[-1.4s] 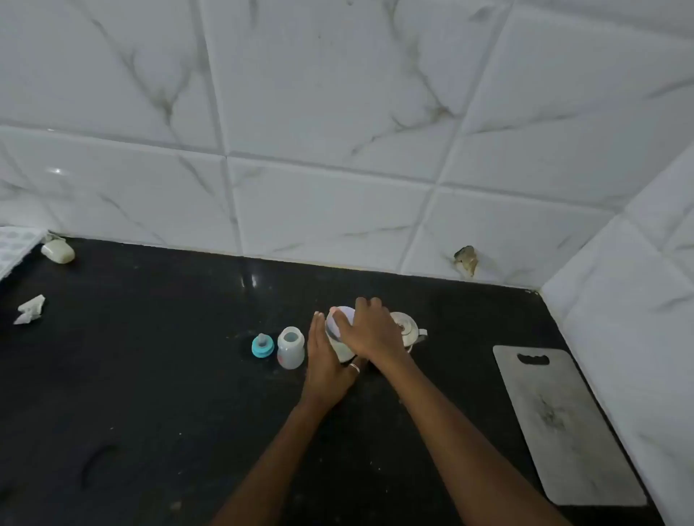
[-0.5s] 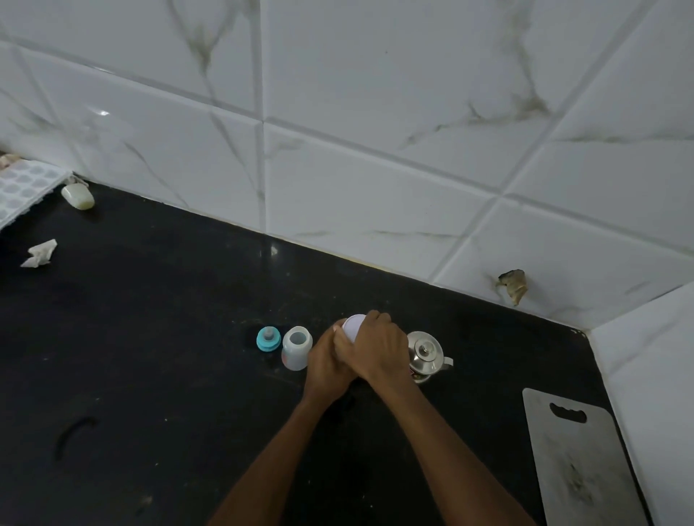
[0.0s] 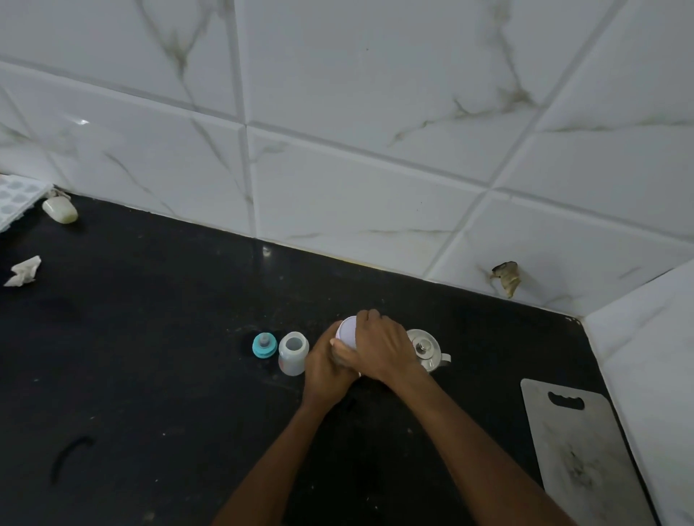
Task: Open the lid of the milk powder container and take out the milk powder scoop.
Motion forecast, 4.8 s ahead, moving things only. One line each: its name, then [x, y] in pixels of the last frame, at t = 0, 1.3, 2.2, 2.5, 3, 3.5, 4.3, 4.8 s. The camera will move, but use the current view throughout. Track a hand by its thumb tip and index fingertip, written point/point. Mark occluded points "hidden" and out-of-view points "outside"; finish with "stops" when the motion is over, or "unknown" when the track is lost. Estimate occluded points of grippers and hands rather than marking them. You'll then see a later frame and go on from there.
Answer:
round lavender lid: [351, 331] [351, 331] [352, 330] [356, 332] [379, 350] [386, 438] [390, 446] [390, 446]
clear milk powder jar: hidden [343, 351] [341, 353] [343, 351] [353, 345] [358, 346] [346, 337] [337, 322]
pale green scoop: hidden hidden hidden hidden hidden [367, 343] [357, 332] [339, 323]
left hand: [363, 357]/[352, 326] [363, 360]/[351, 325] [364, 361]/[347, 326] [365, 363]/[345, 324] [366, 362]/[356, 327] [379, 369]/[359, 327] [364, 365]/[333, 308] [343, 354]/[330, 293]
right hand: [333, 337]/[361, 321] [335, 342]/[359, 314] [334, 339]/[362, 314] [348, 352]/[352, 311] [367, 369]/[386, 322] [369, 449]/[404, 413] [375, 344]/[371, 325] [369, 326]/[365, 313]

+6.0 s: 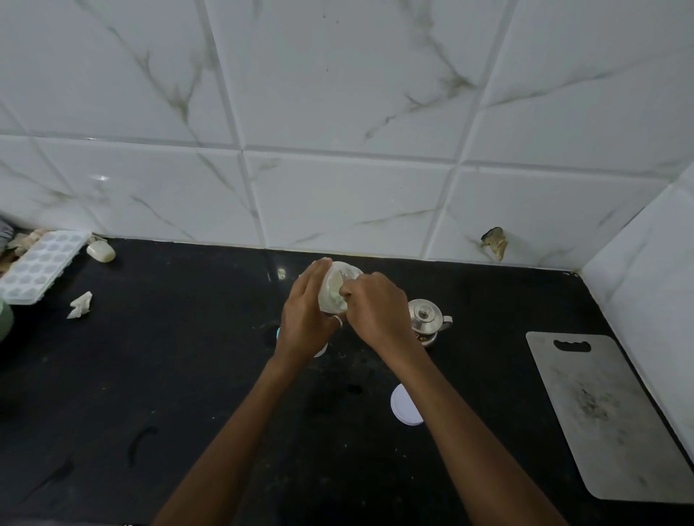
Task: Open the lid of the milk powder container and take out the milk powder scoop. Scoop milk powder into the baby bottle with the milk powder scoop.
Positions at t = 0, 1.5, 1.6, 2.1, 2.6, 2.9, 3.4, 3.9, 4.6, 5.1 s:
clear milk powder jar: [337, 289] [354, 295] [360, 297] [370, 314] [369, 318] stops
pale green scoop: [339, 294] [382, 285] [385, 286] [397, 294] [389, 285] [367, 285] [353, 294] [354, 226] [346, 178] [334, 197]
translucent baby bottle: [320, 349] [320, 349] [320, 349] [320, 349] [320, 349] [320, 349] [311, 331] [299, 252] [307, 221] [304, 230]
left hand: [337, 318]/[322, 265] [378, 310]/[353, 280] [383, 312]/[359, 282] [394, 327]/[368, 297] [382, 325]/[336, 291] [335, 330]/[288, 304] [325, 341]/[311, 321] [318, 258]/[298, 231] [333, 223]/[307, 195] [333, 228]/[302, 198]
right hand: [350, 300]/[347, 295] [407, 293]/[405, 287] [410, 296]/[408, 289] [420, 303]/[418, 296] [412, 294]/[411, 286] [390, 292]/[387, 287] [372, 301]/[370, 295] [381, 233]/[378, 229] [379, 173]/[379, 170] [362, 188]/[356, 181]

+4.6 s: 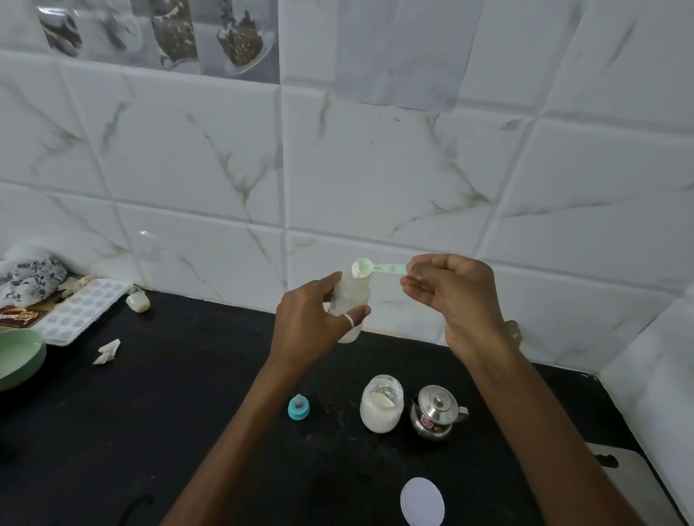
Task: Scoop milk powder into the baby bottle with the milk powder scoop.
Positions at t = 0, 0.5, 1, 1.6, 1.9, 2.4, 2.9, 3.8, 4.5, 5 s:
pale green scoop: [380, 268] [367, 282] [361, 282] [359, 286] [357, 287] [369, 290] [382, 293] [391, 389] [383, 389] [390, 401]
translucent baby bottle: [350, 305] [345, 312] [344, 312] [344, 315] [344, 315] [345, 318] [346, 324] [341, 348] [342, 356] [386, 349]
left hand: [368, 307]/[347, 279] [366, 310]/[341, 281] [364, 309]/[336, 275] [363, 312]/[337, 282] [363, 312]/[338, 280] [363, 317]/[339, 287] [362, 325]/[337, 293] [356, 352]/[333, 325] [357, 362]/[335, 333] [397, 355]/[378, 327]
right hand: [411, 269]/[412, 267] [396, 280]/[392, 274] [390, 286]/[386, 280] [389, 296]/[385, 285] [390, 302]/[383, 288] [403, 292]/[399, 285] [410, 303]/[410, 298] [411, 384]/[403, 383] [397, 391]/[389, 386] [444, 351]/[445, 372]

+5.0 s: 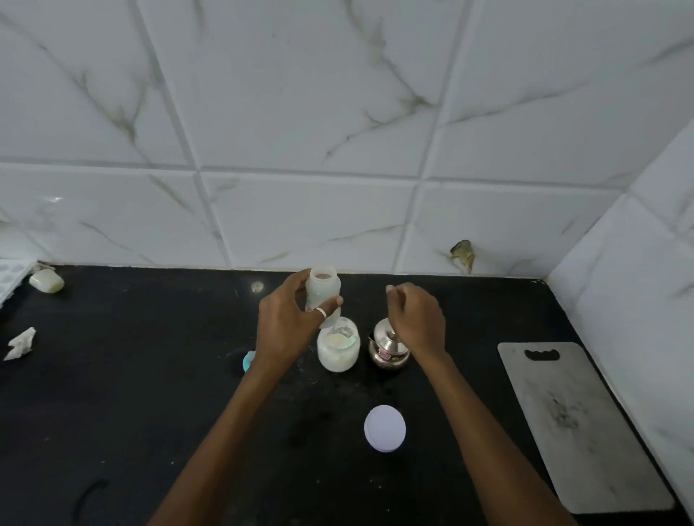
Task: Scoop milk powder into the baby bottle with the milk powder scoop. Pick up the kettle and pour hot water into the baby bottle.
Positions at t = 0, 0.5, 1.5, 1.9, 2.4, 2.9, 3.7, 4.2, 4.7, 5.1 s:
translucent baby bottle: [323, 297] [350, 297] [341, 297] [310, 247] [274, 197] [258, 202] [252, 190] [247, 181] stops
small steel kettle: [388, 345] [388, 345] [390, 312] [391, 222] [359, 125] [307, 118] [296, 94] [285, 81] [272, 81] [275, 71]
left hand: [338, 300]/[316, 273] [364, 302]/[341, 274] [356, 302]/[332, 275] [328, 248]/[297, 217] [294, 193]/[254, 157] [279, 198]/[237, 157] [274, 189]/[233, 148] [267, 177]/[224, 136] stops
right hand: [392, 286]/[395, 306] [417, 318]/[418, 343] [408, 285]/[413, 316] [410, 177]/[412, 208] [384, 64]/[401, 96] [310, 48]/[366, 68] [285, 34]/[334, 53] [271, 24]/[326, 19] [257, 33]/[305, 19] [249, 24]/[290, 23]

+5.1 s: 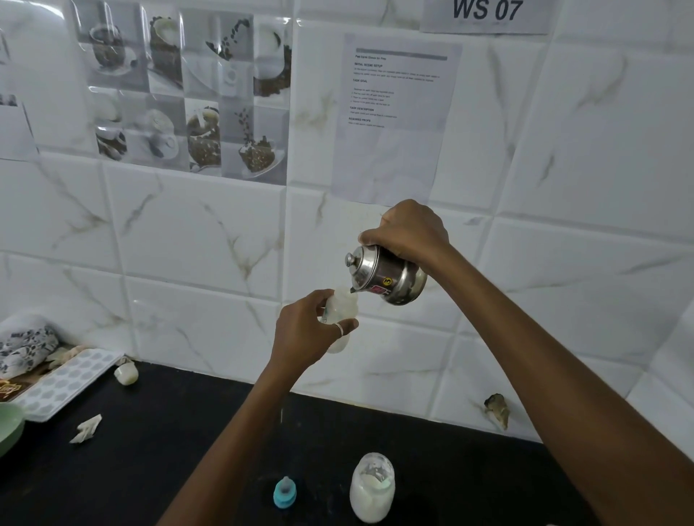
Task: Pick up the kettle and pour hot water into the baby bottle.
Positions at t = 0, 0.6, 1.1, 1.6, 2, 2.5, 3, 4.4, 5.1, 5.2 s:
right hand: [366, 241]/[389, 243] [363, 241]/[382, 243] [359, 239]/[379, 241] [359, 238]/[379, 240] [358, 238]/[378, 239] [360, 238]/[378, 238] [360, 238]/[378, 238] [363, 241]/[383, 241] [377, 240]/[408, 240] [379, 241]/[410, 243]

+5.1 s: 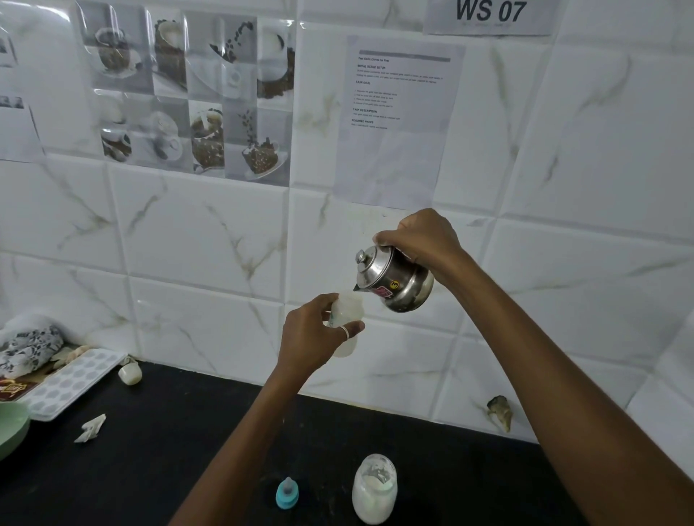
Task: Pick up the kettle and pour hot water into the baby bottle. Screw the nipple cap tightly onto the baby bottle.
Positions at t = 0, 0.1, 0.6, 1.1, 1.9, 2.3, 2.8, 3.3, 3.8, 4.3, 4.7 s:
translucent baby bottle: [346, 323] [346, 322] [344, 316] [362, 322] [391, 398] [386, 419] [389, 430] [395, 433] [398, 435] [389, 434] [350, 427]
small steel kettle: [395, 278] [395, 280] [399, 299] [426, 312] [453, 431] [436, 480] [427, 499] [427, 498] [433, 496] stops
left hand: [361, 323]/[337, 294] [361, 320]/[337, 294] [359, 314]/[333, 287] [378, 320]/[352, 293] [407, 403]/[382, 373] [400, 425]/[377, 395] [402, 435]/[380, 407] [408, 440]/[386, 410] [413, 443]/[389, 411] [402, 440]/[379, 408] [365, 433]/[343, 403]
right hand: [380, 242]/[411, 242] [381, 243]/[412, 245] [413, 263]/[426, 277] [446, 283]/[452, 291] [469, 406]/[475, 416] [451, 456]/[447, 474] [440, 477]/[440, 496] [447, 477]/[451, 500] [440, 525]/[462, 495] outside outside/[335, 507]

